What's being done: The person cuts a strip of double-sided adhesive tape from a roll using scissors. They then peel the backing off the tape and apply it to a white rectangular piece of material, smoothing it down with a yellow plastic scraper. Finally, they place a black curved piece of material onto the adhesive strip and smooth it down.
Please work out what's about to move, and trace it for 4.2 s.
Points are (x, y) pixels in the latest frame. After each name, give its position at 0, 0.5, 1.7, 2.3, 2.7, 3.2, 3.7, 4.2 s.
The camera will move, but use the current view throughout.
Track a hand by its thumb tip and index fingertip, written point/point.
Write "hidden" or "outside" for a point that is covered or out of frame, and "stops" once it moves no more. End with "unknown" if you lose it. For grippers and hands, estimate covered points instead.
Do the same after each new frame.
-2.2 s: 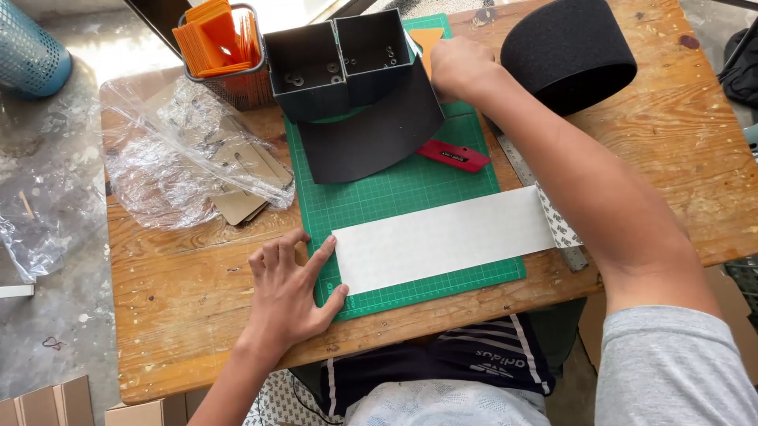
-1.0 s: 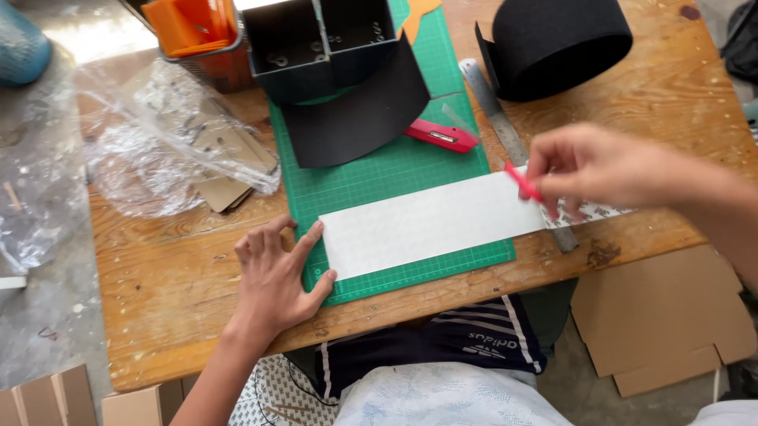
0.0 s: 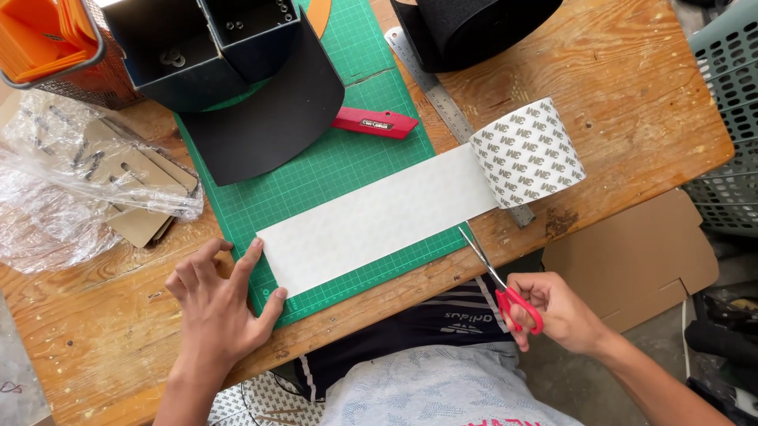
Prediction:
red-handled scissors: (502, 288) (499, 281) (486, 282) (488, 287) (487, 289) (493, 289) (487, 283) (487, 282)
right hand: (506, 312)/(513, 321) (498, 301)/(513, 321) (483, 310)/(502, 314) (484, 316)/(505, 318) (484, 319)/(504, 321) (494, 314)/(514, 321) (484, 312)/(506, 314) (483, 311)/(505, 313)

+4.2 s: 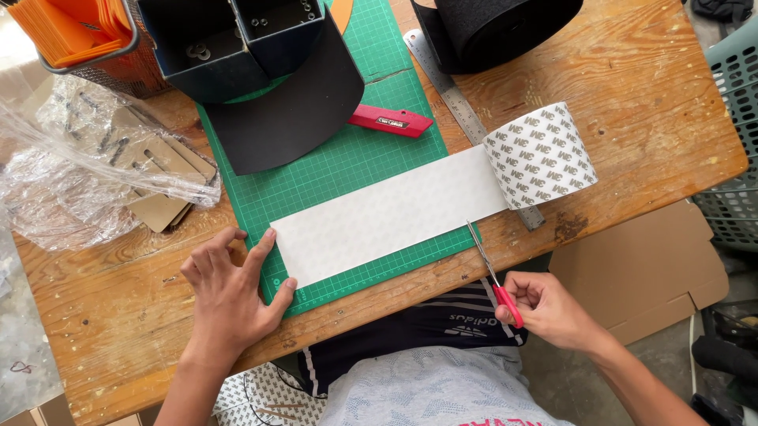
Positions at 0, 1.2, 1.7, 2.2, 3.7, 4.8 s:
red-handled scissors: (495, 282) (491, 123) (347, 15) (348, 57) stops
roll of white double-sided tape: (540, 156) (540, 156) (540, 156) (540, 156) (565, 142) (569, 135)
left hand: (293, 282)/(274, 237) (290, 284)/(270, 241) (289, 283)/(267, 239) (287, 283)/(263, 238) (90, 342)/(144, 262) (242, 278)/(238, 245)
right hand: (490, 311)/(512, 313) (487, 170)/(551, 160) (386, 45)/(376, 48) (389, 34)/(380, 50) (551, 146)/(618, 118) (551, 144)/(623, 103)

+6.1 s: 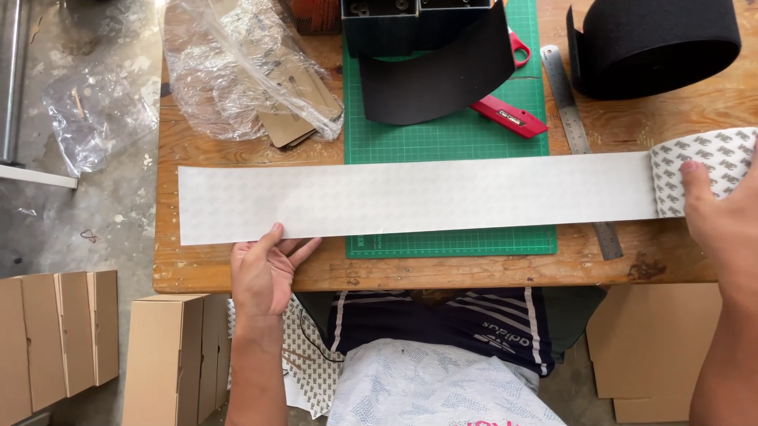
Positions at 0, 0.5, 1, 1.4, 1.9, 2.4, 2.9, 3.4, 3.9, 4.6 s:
roll of white double-sided tape: (705, 173) (698, 175) (690, 180) (668, 182) (656, 176) (652, 170) (666, 168) (671, 169) stops
left hand: (282, 226)/(272, 250) (269, 225)/(245, 245) (266, 227)/(274, 234) (315, 217)/(298, 176) (410, 228)/(372, 165) (340, 210)/(351, 191) (362, 213)/(364, 206) (371, 214)/(366, 211) (374, 217)/(372, 209) (376, 219)/(373, 213)

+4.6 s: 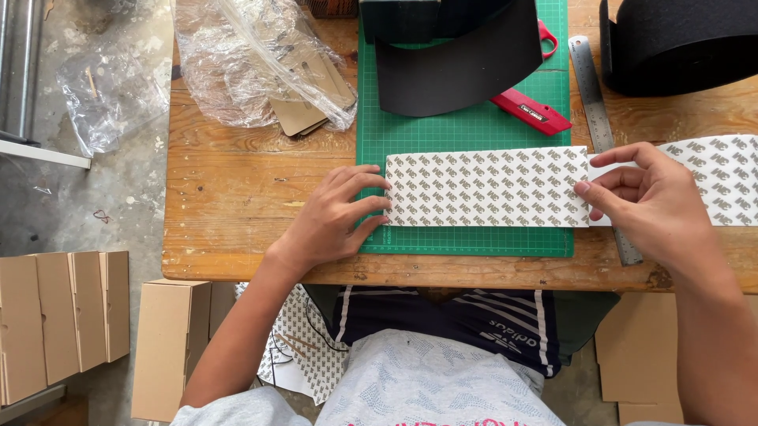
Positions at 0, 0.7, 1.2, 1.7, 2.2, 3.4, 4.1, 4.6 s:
roll of white double-sided tape: (715, 178) (712, 178) (707, 177) (708, 176) (701, 169) stops
left hand: (389, 217)/(387, 210) (389, 219)/(385, 211) (390, 217)/(383, 209) (388, 218)/(394, 222) (383, 218)/(404, 220) (381, 221)/(401, 224) stops
right hand: (578, 187)/(593, 168) (575, 193)/(590, 172) (574, 192)/(591, 171) (577, 195)/(597, 170) (570, 194)/(593, 169) (565, 195)/(587, 172) stops

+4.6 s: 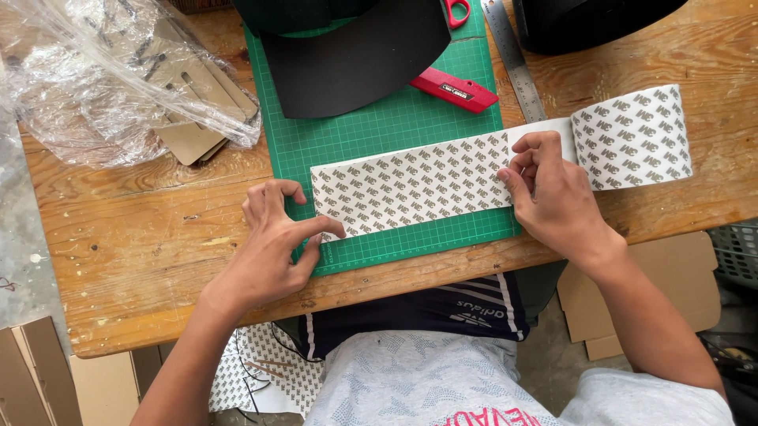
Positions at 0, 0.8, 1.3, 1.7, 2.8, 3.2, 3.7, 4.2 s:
roll of white double-sided tape: (631, 138) (632, 138) (633, 140) (634, 139) (637, 126) (634, 134) (650, 145) (650, 145)
right hand: (502, 175)/(521, 150) (498, 172)/(516, 167) (509, 169)/(504, 169) (510, 177)/(500, 137) (591, 151)/(721, 79) (596, 163)/(709, 85) (552, 91)/(615, 42) outside

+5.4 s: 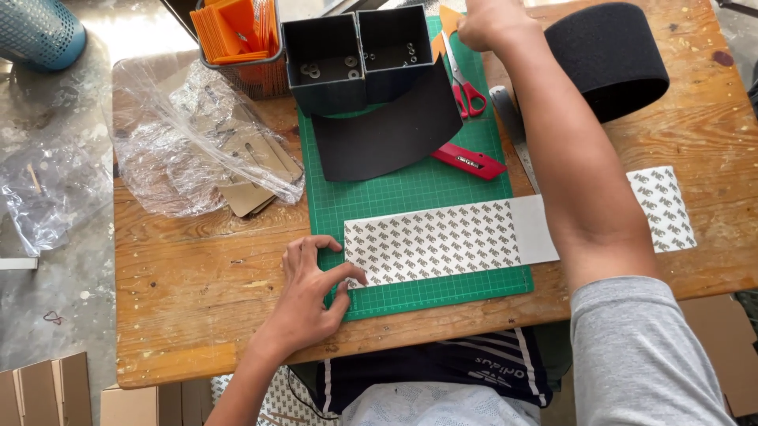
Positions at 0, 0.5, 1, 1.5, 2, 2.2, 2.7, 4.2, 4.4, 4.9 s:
yellow-orange plastic scraper: (448, 25) (487, 51) (566, 103) (404, 280) (355, 276) (350, 265) (328, 236) (380, 239) (425, 274) (390, 240)
left hand: (343, 290)/(359, 287) (343, 288)/(359, 285) (339, 285)/(358, 282) (399, 334)/(406, 308) (440, 350)/(403, 299) (447, 354)/(413, 303) (436, 345)/(393, 288) (424, 310)/(403, 278) (434, 321)/(421, 289) (442, 315)/(421, 287)

